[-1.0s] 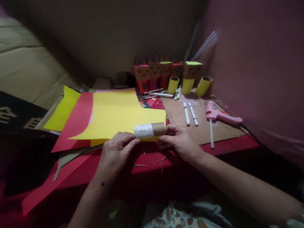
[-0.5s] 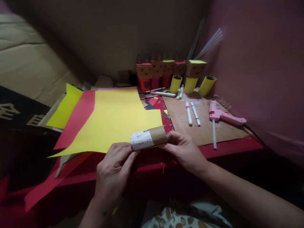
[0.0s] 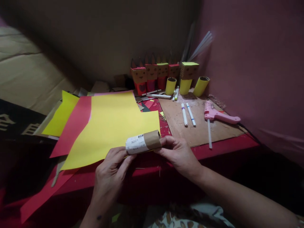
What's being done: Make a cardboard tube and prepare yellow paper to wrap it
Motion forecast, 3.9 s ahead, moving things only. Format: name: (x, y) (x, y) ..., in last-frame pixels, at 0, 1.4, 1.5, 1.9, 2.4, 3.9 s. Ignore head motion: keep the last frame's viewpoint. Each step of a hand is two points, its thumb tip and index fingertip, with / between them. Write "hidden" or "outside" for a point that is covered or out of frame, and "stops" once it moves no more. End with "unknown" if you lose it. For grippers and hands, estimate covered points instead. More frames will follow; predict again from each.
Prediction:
cardboard tube with white label: (143, 142) (137, 150) (137, 150) (141, 147) (144, 146) (144, 153)
large yellow paper sheet: (111, 134) (111, 134) (111, 134) (113, 135) (114, 133) (120, 128)
left hand: (133, 155)/(134, 153) (133, 155)/(133, 141) (133, 156)/(132, 141) (136, 155)/(136, 140) (134, 154)/(133, 144) (143, 159)/(137, 160)
right hand: (153, 151)/(156, 149) (162, 144)/(161, 130) (164, 139)/(168, 128) (152, 142)/(151, 135) (152, 136)/(147, 132) (153, 146)/(149, 134)

